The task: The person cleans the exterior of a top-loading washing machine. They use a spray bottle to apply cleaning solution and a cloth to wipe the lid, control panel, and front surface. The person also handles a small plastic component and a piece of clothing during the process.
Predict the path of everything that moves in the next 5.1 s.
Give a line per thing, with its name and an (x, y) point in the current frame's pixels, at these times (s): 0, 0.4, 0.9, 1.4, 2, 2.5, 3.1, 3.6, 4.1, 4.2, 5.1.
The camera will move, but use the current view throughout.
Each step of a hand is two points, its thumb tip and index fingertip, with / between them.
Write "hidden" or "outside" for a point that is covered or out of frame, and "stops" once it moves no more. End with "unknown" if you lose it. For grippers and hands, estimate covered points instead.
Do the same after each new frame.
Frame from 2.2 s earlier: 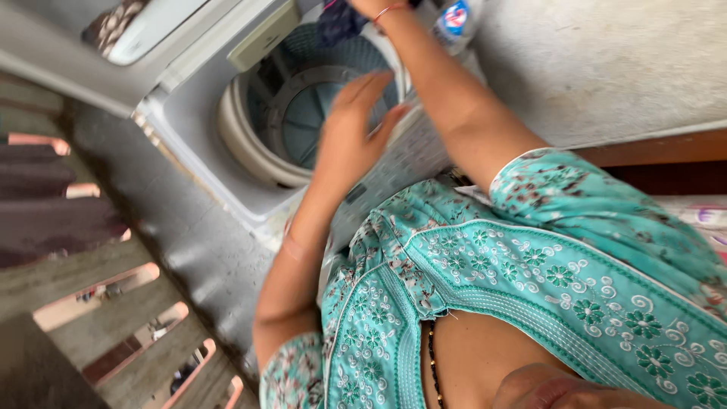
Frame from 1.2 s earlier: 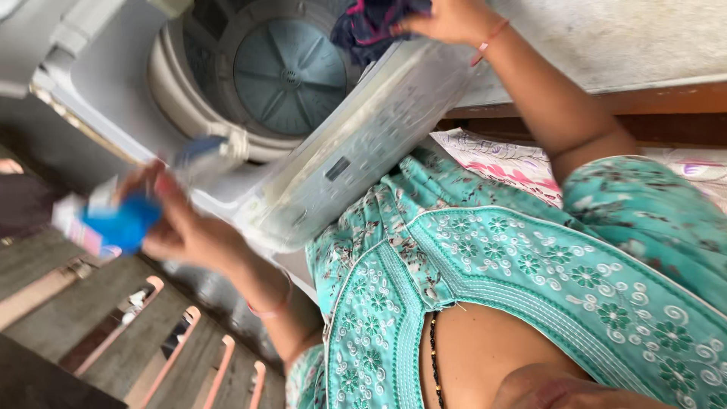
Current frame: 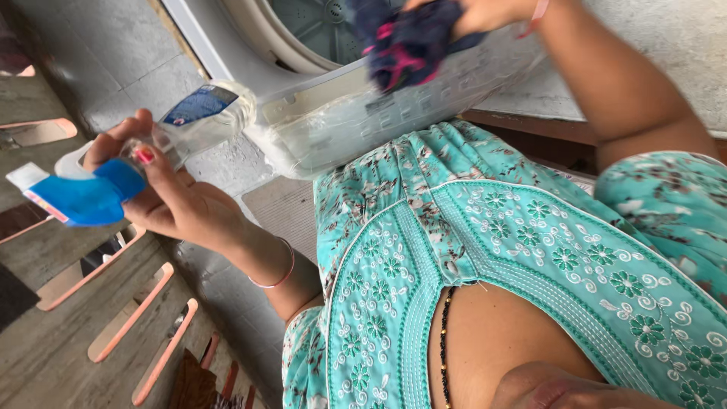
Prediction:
clear spray bottle with blue trigger: (153, 148) (221, 172) (262, 143) (230, 114) (190, 77) (205, 106) (215, 110) outside outside outside (227, 140)
navy and pink cloth: (407, 40) (374, 73) (328, 120) (333, 81) outside (293, 84) outside outside (674, 46) (662, 41) (414, 29)
left hand: (149, 157)/(110, 145) (248, 145)/(207, 149) (280, 127)/(257, 108) (242, 91)/(215, 92) (210, 63)/(170, 67) (226, 88)/(202, 101) (233, 93)/(211, 98) unknown

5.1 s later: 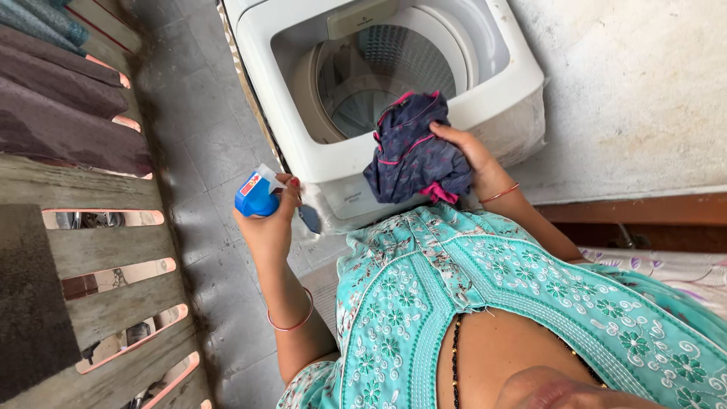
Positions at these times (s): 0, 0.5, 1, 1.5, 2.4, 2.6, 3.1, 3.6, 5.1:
clear spray bottle with blue trigger: (278, 202) (323, 209) (340, 197) (370, 165) (504, 155) (494, 144) (501, 126) (409, 155) (485, 139)
navy and pink cloth: (417, 150) (499, 104) (476, 79) (476, 79) (258, 140) (250, 169) (256, 166) (249, 167) (238, 170)
left hand: (295, 182)/(289, 180) (322, 197)/(310, 172) (330, 168)/(339, 163) (363, 146)/(357, 131) (256, 155)/(261, 145) (246, 187)/(246, 183) (256, 182)/(249, 183) (254, 181)/(247, 182) (246, 186)/(232, 183)
right hand: (434, 126)/(411, 133) (527, 83)/(515, 86) (512, 58)/(524, 37) (366, 192)/(357, 125) (489, 149)/(469, 129) (480, 125)/(481, 121) (505, 85)/(495, 100) (409, 147)/(391, 125) (475, 93)/(457, 111)

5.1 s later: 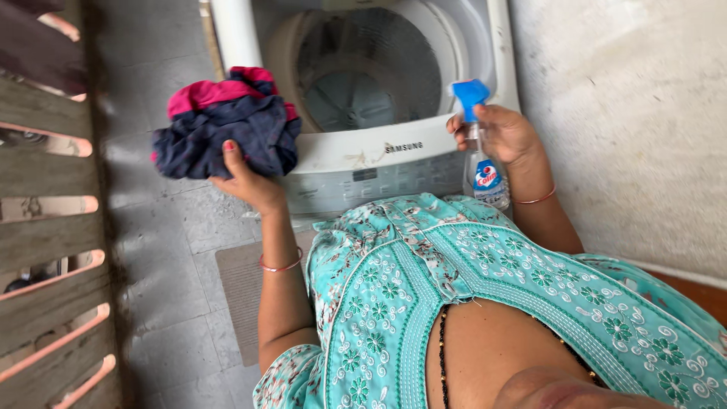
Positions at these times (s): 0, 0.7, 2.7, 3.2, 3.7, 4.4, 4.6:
clear spray bottle with blue trigger: (479, 153) (494, 192) hidden hidden (575, 64) (557, 177) (542, 199)
navy and pink cloth: (227, 125) (249, 119) (172, 242) (183, 214) (200, 188) (206, 173) (204, 169)
left hand: (228, 146)/(209, 140) (237, 145)/(225, 142) (168, 264)/(169, 241) (170, 235)/(170, 215) (174, 208)/(177, 185) (173, 192)/(177, 171) (171, 188)/(173, 166)
right hand: (481, 106)/(459, 120) (487, 153)/(460, 159) unknown

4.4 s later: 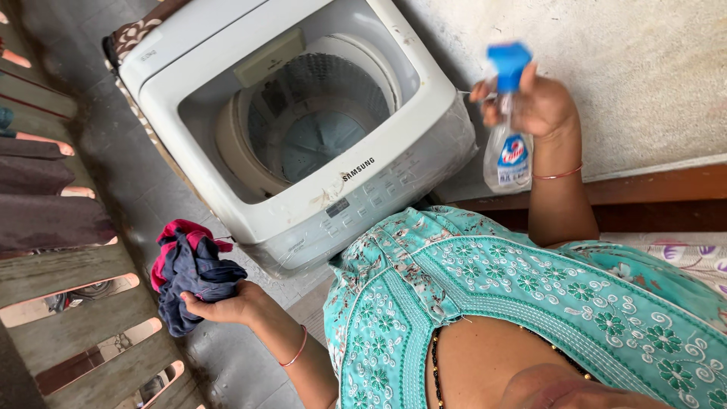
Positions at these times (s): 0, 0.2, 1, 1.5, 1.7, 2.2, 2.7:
clear spray bottle with blue trigger: (508, 123) (504, 149) (492, 147) (463, 146) (396, 183) (331, 205) (229, 282)
navy and pink cloth: (193, 275) (187, 275) (181, 278) (189, 267) (286, 166) (336, 158) (254, 192)
left hand: (181, 298)/(180, 276) (177, 297)/(174, 275) (170, 303)/(166, 282) (197, 276)/(156, 296) (282, 196)/(229, 183) (356, 208)/(315, 160) (259, 257)/(220, 242)
right hand: (532, 65)/(499, 78) (517, 104)/(479, 104) (507, 96)/(475, 106) (467, 121)/(434, 111) (400, 180)/(359, 149) (306, 152)/(299, 127) (280, 213)/(257, 163)

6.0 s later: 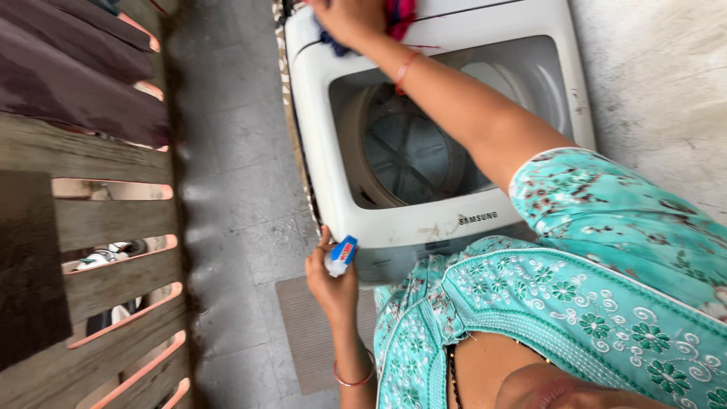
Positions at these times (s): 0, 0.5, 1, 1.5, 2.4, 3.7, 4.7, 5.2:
clear spray bottle with blue trigger: (338, 259) (329, 261) (289, 281) (301, 247) (326, 246) (331, 242) (341, 249) (336, 254)
navy and pink cloth: (369, 20) (291, 38) (309, 211) (394, 218) (552, 130) (550, 24) (356, 116) (453, 44)
left hand: (351, 247)/(335, 245) (350, 254)/(323, 248) (319, 263)/(275, 277) (331, 240)/(289, 242) (361, 247)/(325, 236) (357, 238)/(327, 235) (355, 247)/(314, 221) (360, 247)/(320, 225)
right hand: outside/(333, 5) (256, 49)/(252, 12) (301, 246)/(281, 228) (384, 249)/(382, 207) (512, 111)/(550, 86) (523, 7)/outside (341, 155)/(320, 110) unknown

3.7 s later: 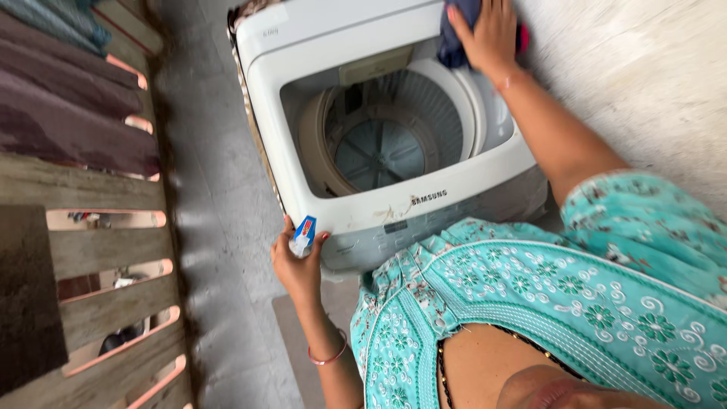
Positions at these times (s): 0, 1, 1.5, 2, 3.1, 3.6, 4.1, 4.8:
navy and pink cloth: (479, 32) (312, 119) (397, 55) (459, 8) (486, 146) (384, 72) (298, 9) (267, 147)
left hand: (327, 234)/(298, 233) (325, 242)/(284, 219) (330, 242)/(291, 225) (326, 240)/(299, 243) (318, 231)/(290, 227) (316, 230)/(291, 233) (323, 229)/(294, 229) (312, 227)/(281, 234)
right hand: (453, 19)/outside (302, 155)/(279, 116) unknown

